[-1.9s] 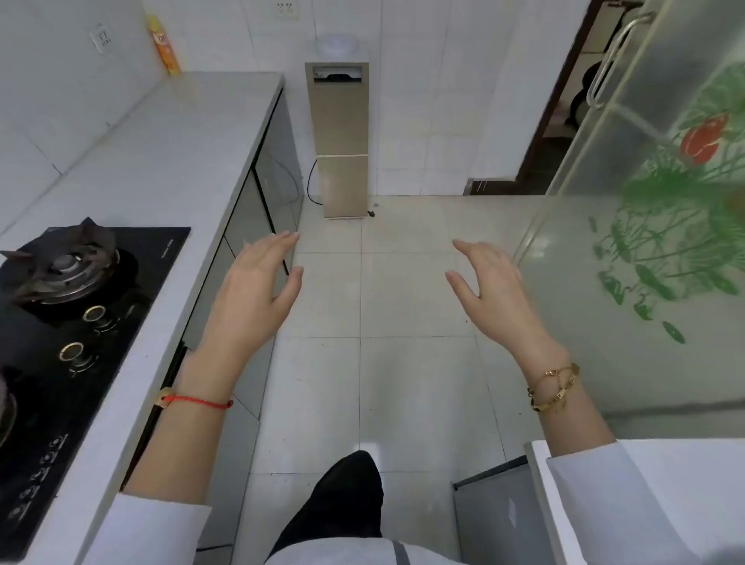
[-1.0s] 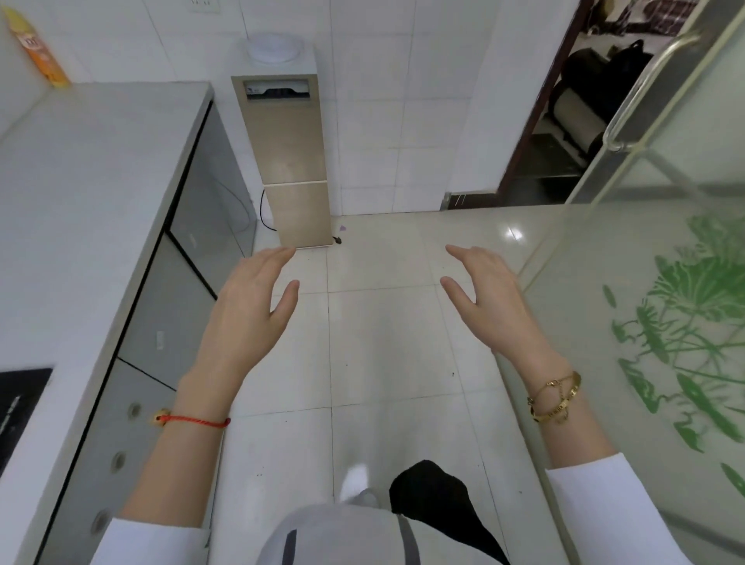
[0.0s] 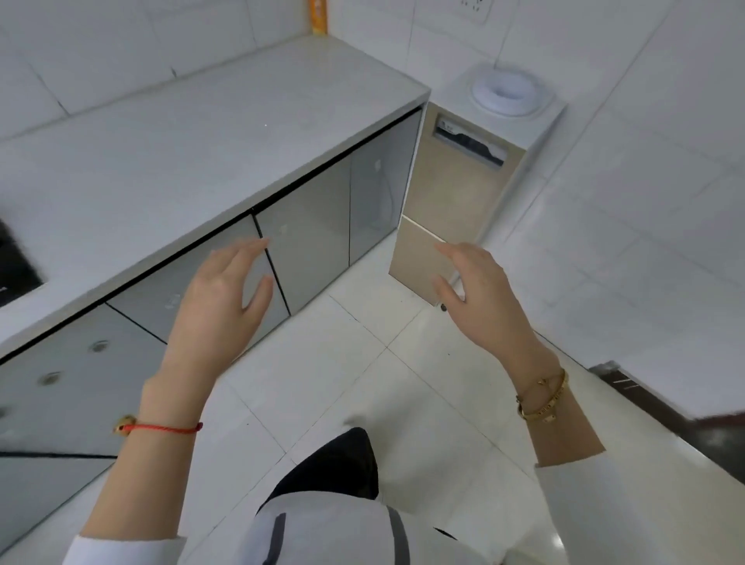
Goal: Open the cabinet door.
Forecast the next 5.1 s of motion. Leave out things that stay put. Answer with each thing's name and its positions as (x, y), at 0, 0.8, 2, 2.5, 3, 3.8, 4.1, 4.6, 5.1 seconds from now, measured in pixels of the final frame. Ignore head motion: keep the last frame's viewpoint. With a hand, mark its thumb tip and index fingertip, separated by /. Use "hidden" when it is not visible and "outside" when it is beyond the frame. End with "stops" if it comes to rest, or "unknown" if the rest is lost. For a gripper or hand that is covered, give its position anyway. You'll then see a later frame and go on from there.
grey cabinet door with intact sticker: (177, 295) (177, 295) (177, 295) (177, 295) (177, 295) (214, 287) (220, 288) (233, 295) (250, 311)
left hand: (266, 279)/(264, 243) (255, 191)/(236, 168) (261, 217)/(240, 203) (275, 283)/(260, 273) (277, 286)/(266, 276) (247, 227)/(232, 219) (249, 226)/(234, 216) (258, 242)/(245, 230) (289, 268)/(265, 266)
right hand: (436, 276)/(439, 249) (354, 146)/(344, 129) (318, 158)/(302, 144) (310, 225)/(299, 212) (299, 237)/(289, 223) (268, 218)/(258, 202) (267, 217)/(256, 201) (271, 226)/(259, 214) (286, 261)/(275, 249)

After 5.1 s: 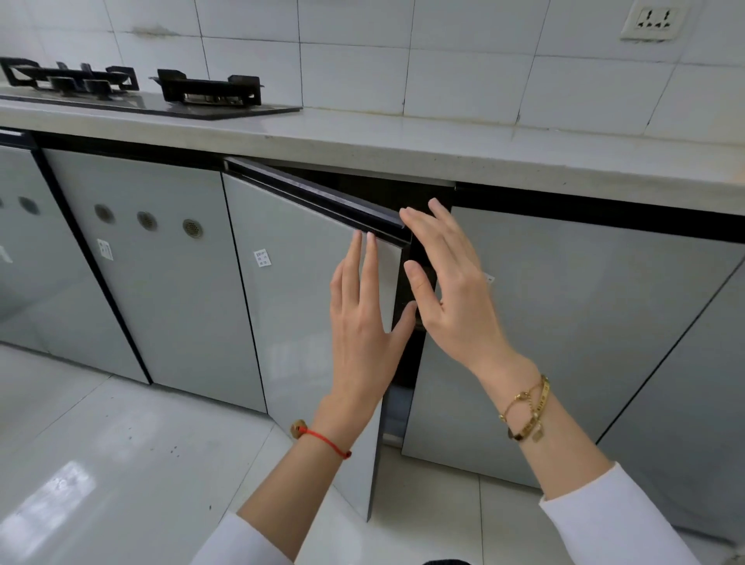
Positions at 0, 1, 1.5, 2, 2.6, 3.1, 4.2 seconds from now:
grey cabinet door with intact sticker: (312, 332) (225, 374) (180, 395) (157, 369) (166, 372) (199, 343) (199, 343)
left hand: (413, 300)/(370, 241) (184, 362)/(133, 295) (22, 362)/outside outside outside (80, 311)/outside (445, 259)/(429, 218)
right hand: (412, 258)/(409, 212) (155, 296)/(116, 248) outside outside outside (129, 267)/(119, 199) (463, 221)/(476, 176)

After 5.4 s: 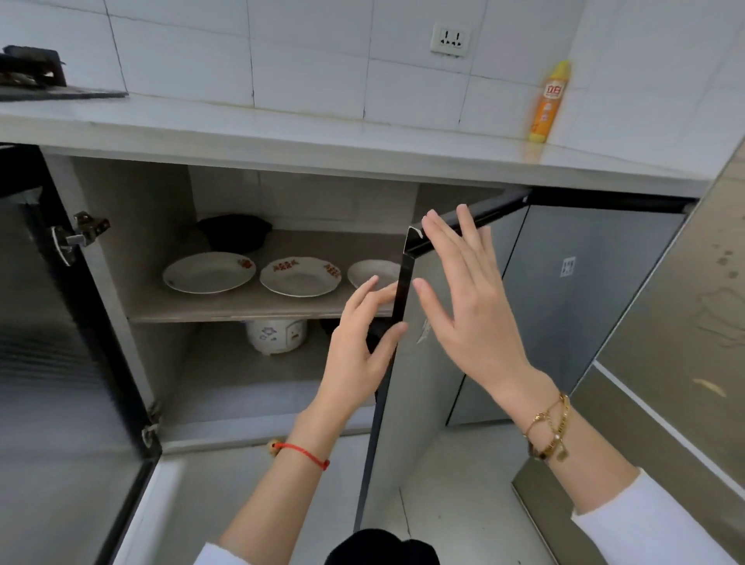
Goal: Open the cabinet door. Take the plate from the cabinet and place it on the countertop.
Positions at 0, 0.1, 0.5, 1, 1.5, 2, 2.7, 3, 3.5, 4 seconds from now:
grey cabinet door with torn sticker: (431, 373) (452, 382) (598, 405) (713, 393) (737, 390) outside (534, 434) stops
left hand: (403, 321)/(403, 287) (425, 333)/(425, 303) (525, 385)/(521, 345) (653, 421)/(641, 356) (733, 452)/(726, 381) (628, 392)/(632, 340) (296, 315)/(292, 271) (198, 316)/(189, 275) (171, 284)/(158, 256) (175, 275)/(163, 264)
right hand: (419, 274)/(433, 218) (441, 283)/(458, 225) (547, 317)/(580, 261) (695, 351)/outside outside outside (425, 298)/(429, 256) (331, 292)/(331, 259) (271, 259)/(271, 241) (254, 262)/(256, 254)

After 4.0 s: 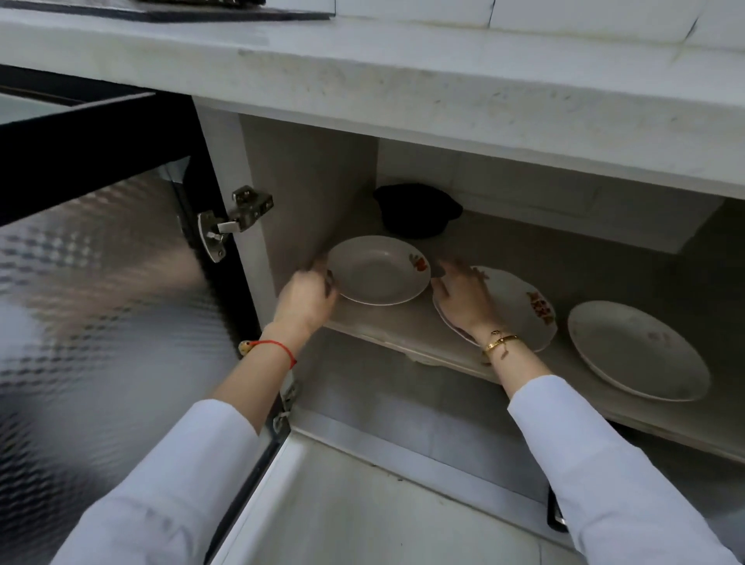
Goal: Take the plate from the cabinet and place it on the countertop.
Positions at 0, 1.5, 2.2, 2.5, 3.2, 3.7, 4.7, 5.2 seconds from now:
white plate with orange fruit motif: (377, 270) (384, 349) (364, 525) (363, 509) hidden hidden outside outside
left hand: (336, 282)/(328, 261) (319, 368)/(314, 334) outside/(268, 497) outside/(253, 491) unknown
right hand: (436, 281)/(440, 266) (456, 360)/(453, 329) (456, 551)/(457, 493) (462, 540)/(463, 477) unknown

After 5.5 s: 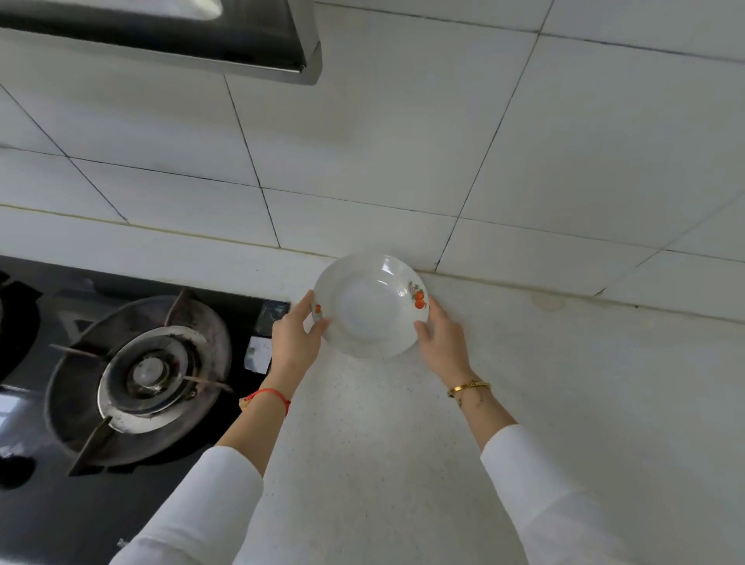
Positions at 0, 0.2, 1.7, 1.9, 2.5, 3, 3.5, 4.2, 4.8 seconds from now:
left hand: (326, 316)/(310, 290) (328, 317)/(311, 292) outside/(371, 512) outside unknown
right hand: (418, 324)/(422, 296) (417, 320)/(421, 294) outside/(601, 513) outside outside outside outside outside (478, 535)/(488, 519)

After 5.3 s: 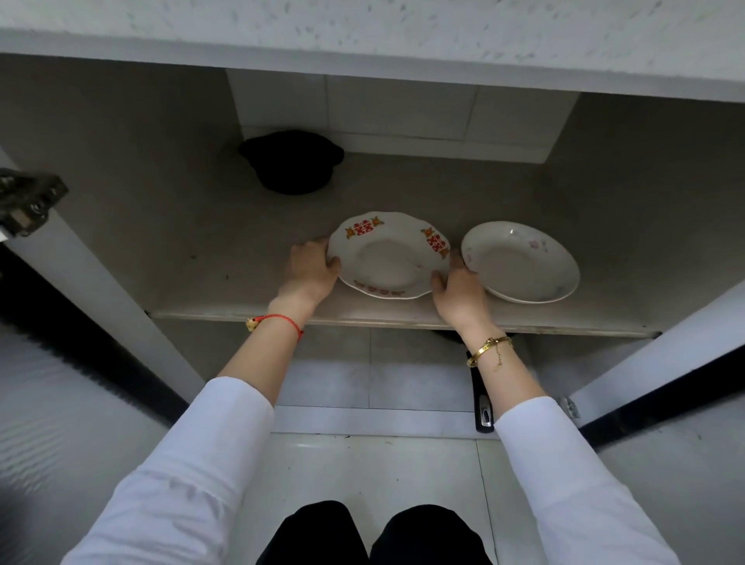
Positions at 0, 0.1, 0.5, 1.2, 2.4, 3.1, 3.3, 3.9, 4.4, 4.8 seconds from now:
scalloped white plate with red patterns: (389, 254) (389, 255) (384, 272) (338, 375) hidden hidden hidden hidden outside outside
left hand: (335, 258)/(335, 251) (333, 261)/(335, 261) (324, 276)/(332, 273) (273, 383)/(268, 343) unknown
right hand: (437, 271)/(453, 250) (438, 271)/(454, 250) (439, 287)/(442, 278) (419, 375)/(417, 330) unknown

